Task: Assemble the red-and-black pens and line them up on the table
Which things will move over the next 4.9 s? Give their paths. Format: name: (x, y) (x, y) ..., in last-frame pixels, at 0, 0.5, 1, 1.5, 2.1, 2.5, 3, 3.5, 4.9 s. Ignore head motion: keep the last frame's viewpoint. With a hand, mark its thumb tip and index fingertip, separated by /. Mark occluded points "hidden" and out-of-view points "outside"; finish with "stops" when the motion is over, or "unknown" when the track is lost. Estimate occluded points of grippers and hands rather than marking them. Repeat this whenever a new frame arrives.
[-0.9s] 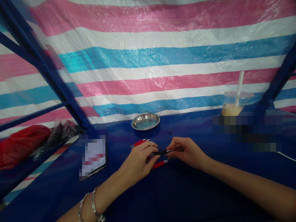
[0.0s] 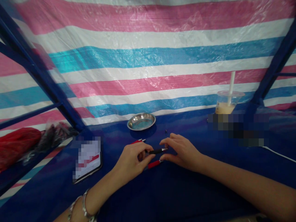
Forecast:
black pen: (157, 151) (154, 153) (153, 152) (156, 157) stops
black pen: hidden hidden hidden (141, 153) (149, 147) (152, 148) (154, 149) (154, 148) (158, 152)
small metal pen tip: (166, 131) (166, 131) (166, 131) (163, 133) (160, 135) (159, 145) (162, 144) hidden hidden
left hand: (154, 155)/(153, 153) (153, 157)/(154, 154) (152, 156)/(152, 154) (137, 156)/(135, 153) (145, 151)/(144, 151) (145, 152)/(147, 153) (147, 153)/(149, 153) (148, 152)/(148, 153) (138, 146)/(136, 144)
right hand: (161, 157)/(161, 147) (162, 153)/(167, 154) (162, 153)/(161, 151) (165, 145)/(164, 139) (161, 137)/(162, 136) (160, 151)/(162, 148) (163, 150)/(162, 149) (162, 149)/(160, 143) (164, 158)/(157, 151)

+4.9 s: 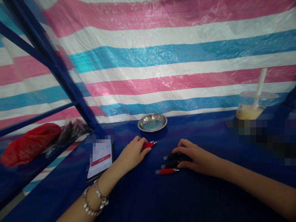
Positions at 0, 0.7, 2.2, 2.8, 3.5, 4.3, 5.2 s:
red pen: (167, 171) (167, 171) (166, 159) (166, 158) (168, 161) (169, 151) (170, 152)
red pen: (147, 144) (160, 154) (166, 154) stops
red pen: (149, 146) (163, 162) (167, 157) (168, 156) (171, 156) stops
black pen: (170, 165) (180, 152) (170, 150) (169, 148) stops
black pen: (173, 157) (180, 149) (169, 147) (167, 145) (164, 145) stops
left hand: (151, 148)/(148, 145) (165, 162)/(163, 153) (166, 162)/(168, 155) (166, 161)/(165, 153) (166, 166)/(160, 166) (165, 155)/(162, 160) (166, 157)/(164, 162)
right hand: (180, 165)/(172, 156) (183, 155)/(179, 152) (177, 151)/(168, 147) (180, 148)/(170, 145) (178, 158)/(177, 160) (180, 150)/(184, 156) (179, 149)/(179, 148)

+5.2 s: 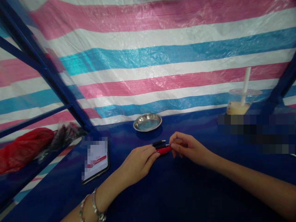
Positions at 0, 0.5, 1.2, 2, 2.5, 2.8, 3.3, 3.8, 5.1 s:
red pen: (163, 150) (163, 149) (164, 165) (160, 156) stops
red pen: (159, 150) (159, 150) (159, 150) (159, 151) (164, 143) (162, 147) (162, 149) stops
small metal pen tip: hidden (172, 146) (187, 138) (189, 138) stops
left hand: (159, 155)/(157, 160) (159, 153)/(155, 165) (159, 169)/(151, 167) (159, 170)/(153, 169) (158, 160)/(154, 154) (157, 153)/(155, 149) (157, 152)/(156, 154) (159, 153)/(153, 165) (158, 150)/(155, 162)
right hand: (170, 146)/(171, 146) (173, 150)/(172, 148) (189, 139)/(187, 138) (168, 155)/(167, 154) (175, 142)/(174, 142) (173, 146)/(171, 145) (171, 147)/(175, 153) (175, 150)/(175, 152) (173, 151)/(174, 150)

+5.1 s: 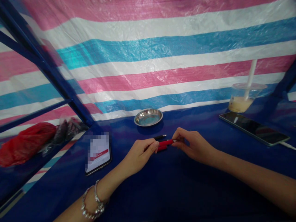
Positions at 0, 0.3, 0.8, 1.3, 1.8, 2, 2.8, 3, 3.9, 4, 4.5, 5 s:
red pen: (161, 149) (161, 149) (161, 149) (164, 159) (161, 154) stops
red pen: (165, 143) (165, 143) (160, 145) (160, 149) stops
small metal pen tip: hidden (173, 141) (186, 135) (192, 137) (193, 137) (194, 137) (196, 136) (196, 136) hidden hidden hidden hidden
left hand: (159, 144)/(156, 155) (160, 144)/(157, 155) (161, 153)/(154, 160) (158, 164)/(154, 163) (158, 159)/(155, 154) (159, 159)/(155, 152) (151, 143)/(152, 144) (151, 142)/(152, 143) (155, 143)/(156, 144) (155, 142)/(156, 143) (156, 144)/(157, 146) (155, 144)/(156, 147)
right hand: (173, 144)/(175, 143) (171, 144)/(174, 141) (190, 135)/(188, 138) (195, 138)/(193, 137) (192, 136)/(190, 131) (185, 138)/(182, 135) (171, 141)/(168, 141) (171, 141)/(168, 141) (174, 138)/(171, 138) (172, 139)/(170, 137) (173, 142)/(173, 140) (173, 141)/(172, 141)

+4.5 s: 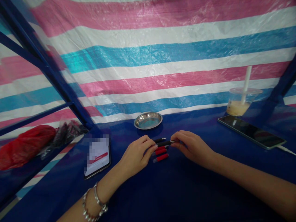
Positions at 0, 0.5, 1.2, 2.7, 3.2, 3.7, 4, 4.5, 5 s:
black pen: (163, 144) (163, 143) (164, 144) (156, 145) stops
left hand: (156, 147)/(157, 149) (155, 147)/(156, 150) (155, 147)/(156, 150) (152, 146)/(149, 151) (153, 148)/(149, 151) (153, 143)/(149, 151) (151, 142)/(153, 142) (151, 142)/(154, 132) (142, 144)/(154, 133)
right hand: (173, 145)/(173, 144) (172, 144)/(172, 144) (172, 146)/(172, 143) (196, 143)/(192, 143) (189, 141)/(187, 137) (182, 126)/(174, 127) (181, 127)/(169, 128) (179, 128)/(169, 130) (187, 143)/(172, 132)

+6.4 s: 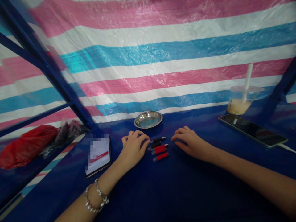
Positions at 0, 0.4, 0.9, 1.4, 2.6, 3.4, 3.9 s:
black pen: (158, 140) (158, 140) (163, 139) (163, 142) (152, 132) (156, 144) (157, 145)
left hand: (150, 140)/(150, 141) (151, 143)/(151, 142) (155, 142)/(155, 141) (157, 145)/(158, 147) (149, 136)/(146, 144) (151, 145)/(154, 145) (155, 146)/(156, 146)
right hand: (177, 143)/(171, 141) (176, 142)/(170, 141) (172, 137)/(172, 142) (173, 142)/(172, 143) (185, 130)/(184, 131) (178, 143)/(174, 138) (171, 145)/(169, 146)

